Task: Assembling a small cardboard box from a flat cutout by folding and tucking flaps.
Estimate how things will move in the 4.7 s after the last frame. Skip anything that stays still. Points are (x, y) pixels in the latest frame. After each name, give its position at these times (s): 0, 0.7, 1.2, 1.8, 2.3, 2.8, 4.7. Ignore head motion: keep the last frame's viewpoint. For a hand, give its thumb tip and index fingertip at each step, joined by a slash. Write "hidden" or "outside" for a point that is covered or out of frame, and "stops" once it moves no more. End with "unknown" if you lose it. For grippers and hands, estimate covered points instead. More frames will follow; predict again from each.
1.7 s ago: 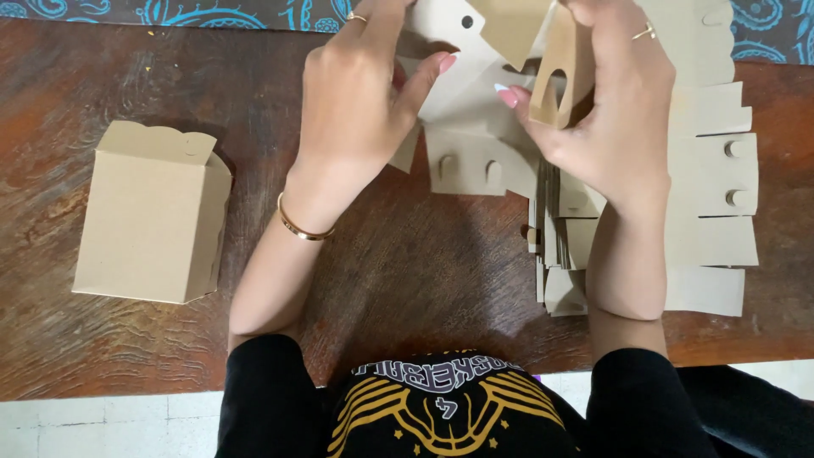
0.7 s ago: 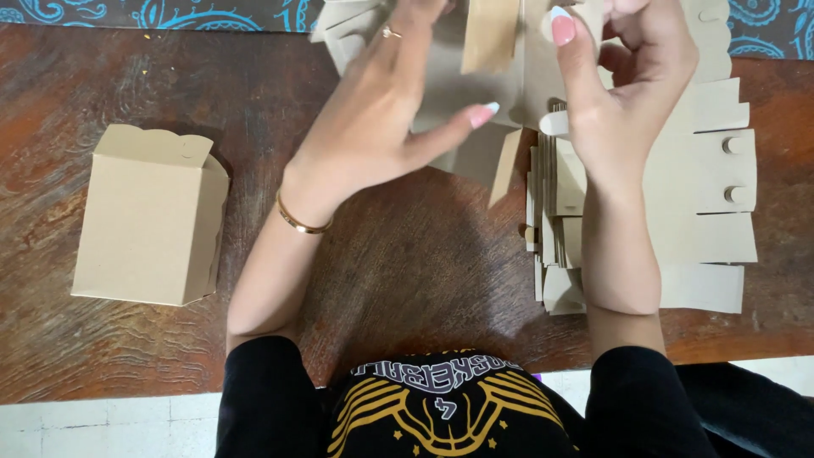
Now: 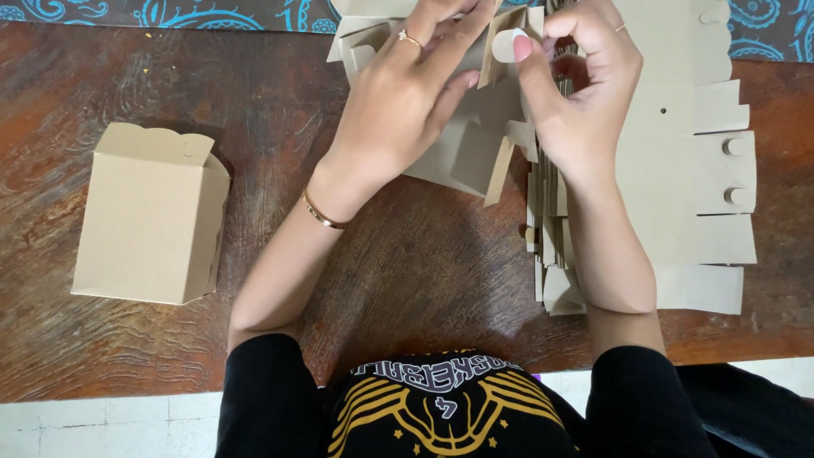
brown cardboard box cutout: (458, 95) (461, 98) (465, 93) (447, 93) (436, 80) (427, 80) (491, 74)
left hand: (473, 66)/(490, 3) (474, 73)/(491, 10) (483, 86)/(509, 19) (460, 80)/(502, 12) (463, 60)/(478, 2) (466, 70)/(479, 5) outside
right hand: (528, 33)/(540, 61) (519, 53)/(543, 82) (522, 52)/(545, 82) (511, 46)/(532, 79) (513, 36)/(515, 53) (509, 44)/outside outside

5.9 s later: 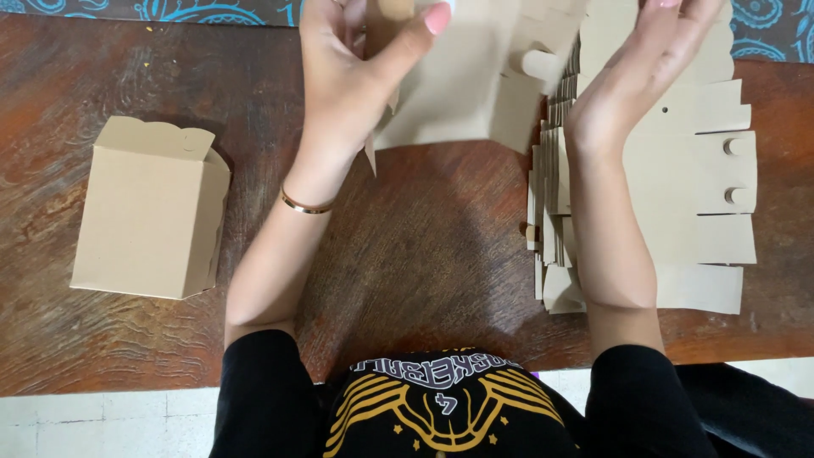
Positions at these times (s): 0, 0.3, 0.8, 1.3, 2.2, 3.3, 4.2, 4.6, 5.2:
brown cardboard box cutout: (464, 64) (437, 36) (476, 46) (486, 58) (490, 27) (483, 13) (493, 34) (473, 52) (468, 53)
left hand: (442, 10)/(368, 31) (469, 38)/outside (490, 69)/outside (470, 88)/(502, 10) (502, 58)/(501, 28) (469, 44)/(448, 60) (514, 41)/(474, 11) (500, 50)/outside (494, 57)/(486, 12)

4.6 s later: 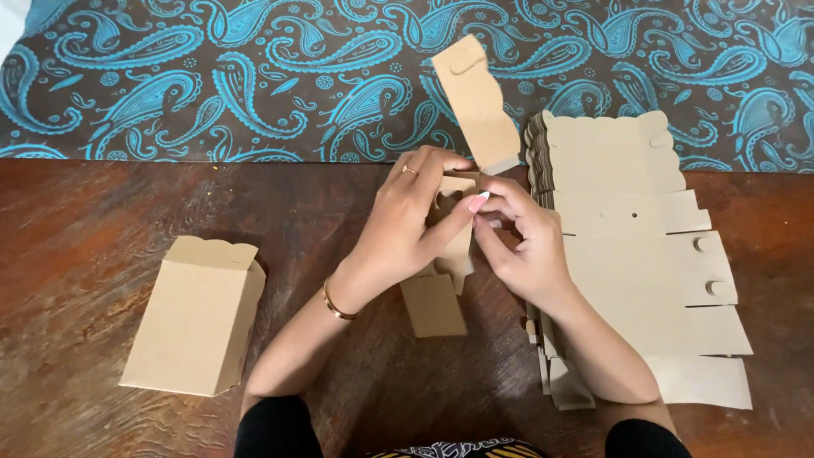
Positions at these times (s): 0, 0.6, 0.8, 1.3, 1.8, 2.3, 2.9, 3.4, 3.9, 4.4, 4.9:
brown cardboard box cutout: (460, 197) (457, 198) (457, 198) (455, 199) (453, 201) (464, 188) (471, 177) (470, 222) (433, 235) (439, 218) (428, 222)
left hand: (478, 200)/(468, 169) (474, 204)/(466, 177) (475, 207)/(467, 181) (474, 209)/(465, 183) (473, 212)/(466, 186) (468, 203)/(474, 160) (488, 242)/(500, 153) (464, 323)/(423, 199) (418, 251)/(327, 184) (412, 263)/(350, 196) (406, 263)/(359, 213)
right hand: (476, 218)/(473, 190) (480, 231)/(472, 189) (485, 232)/(474, 190) (482, 231)/(473, 190) (482, 234)/(472, 193) (482, 204)/(482, 175) (516, 166)/(501, 171) (514, 182)/(492, 185) (446, 259)/(445, 262) (451, 252)/(445, 250) (451, 266)/(436, 256)

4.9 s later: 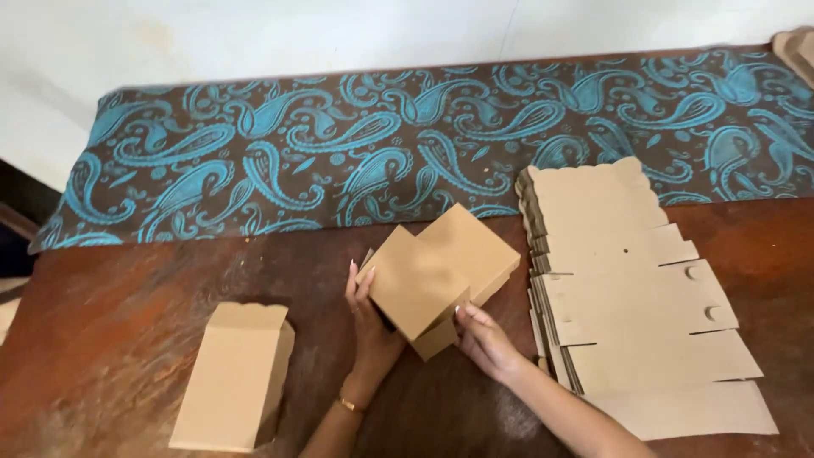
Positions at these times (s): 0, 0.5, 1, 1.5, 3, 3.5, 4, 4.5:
brown cardboard box cutout: (432, 274) (448, 260) (456, 225) (439, 228) (447, 227) (438, 228) (432, 220) (427, 216)
left hand: (416, 312)/(371, 271) (399, 300)/(386, 243) (376, 282)/(433, 214) (393, 176)/(377, 146) (443, 189)/(441, 170) (437, 199)/(443, 172) (445, 199)/(450, 170) (448, 206)/(449, 179)
right hand: (458, 311)/(443, 304) (499, 300)/(480, 284) (465, 269)/(467, 187) (480, 180)/(470, 176) (476, 179)/(495, 194) (473, 182)/(488, 199) (463, 180)/(485, 180) (456, 197)/(476, 141)

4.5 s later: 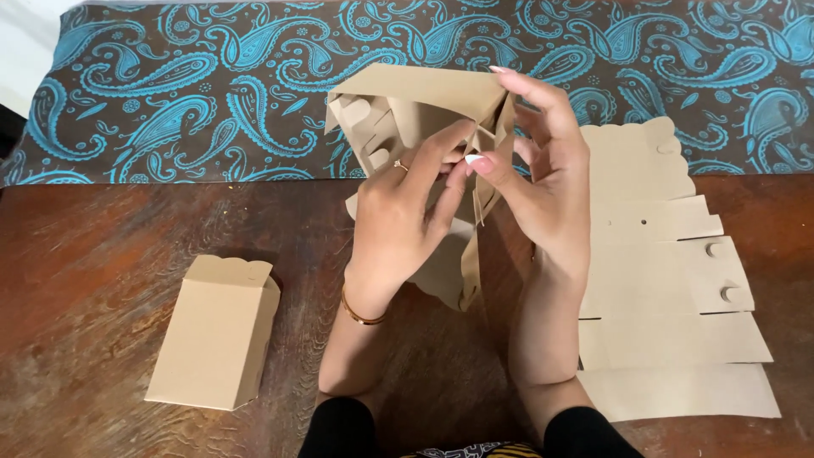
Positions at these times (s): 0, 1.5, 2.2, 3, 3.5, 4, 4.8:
brown cardboard box cutout: (435, 176) (429, 148) (491, 128) (506, 147) (480, 160) (487, 152) (478, 144)
left hand: (461, 165)/(465, 131) (414, 128)/(346, 70) (501, 163)/(453, 91) (493, 187)/(442, 183) (482, 160)/(472, 140) (448, 143)/(447, 140) (475, 152)/(464, 129)
right hand: (473, 153)/(504, 82) (562, 92)/(576, 80) (548, 119)/(554, 98) (609, 108)/(600, 95) (543, 124)/(546, 117) (485, 141)/(500, 111) (488, 152)/(503, 115)

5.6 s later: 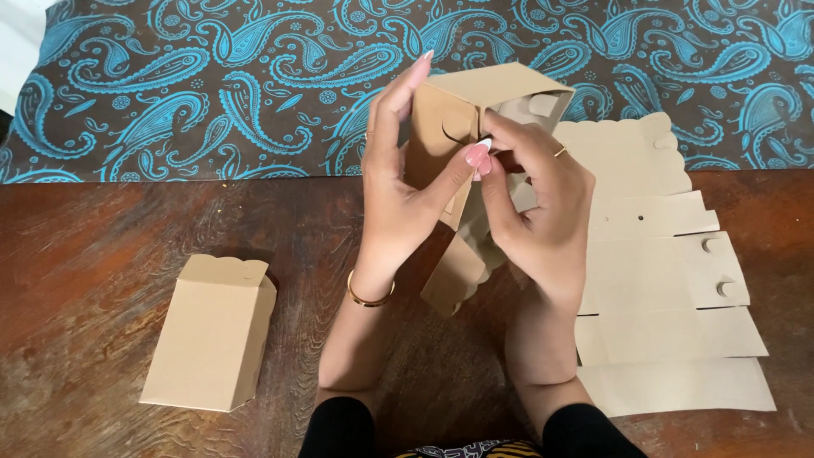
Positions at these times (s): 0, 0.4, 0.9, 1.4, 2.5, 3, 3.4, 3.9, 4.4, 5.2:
brown cardboard box cutout: (477, 159) (477, 161) (447, 109) (383, 68) (473, 130) (489, 121) (486, 122) (476, 118) (508, 113) (489, 103)
left hand: (479, 146)/(426, 64) (478, 151)/(448, 78) (419, 121)/(377, 91) (277, 140)/(256, 136) (373, 110)/(371, 64) (397, 106)/(415, 64) (392, 99)/(395, 63) (371, 95)/(387, 75) (395, 188)/(387, 41) (372, 101)/(374, 63)
right hand: (489, 157)/(487, 121) (486, 174)/(472, 137) (492, 169)/(486, 128) (419, 266)/(412, 188) (560, 103)/(553, 91) (559, 88)/(573, 40) (566, 90)/(577, 64) (580, 71)/(573, 106) (589, 73)/(583, 89) (604, 93)/(583, 27)

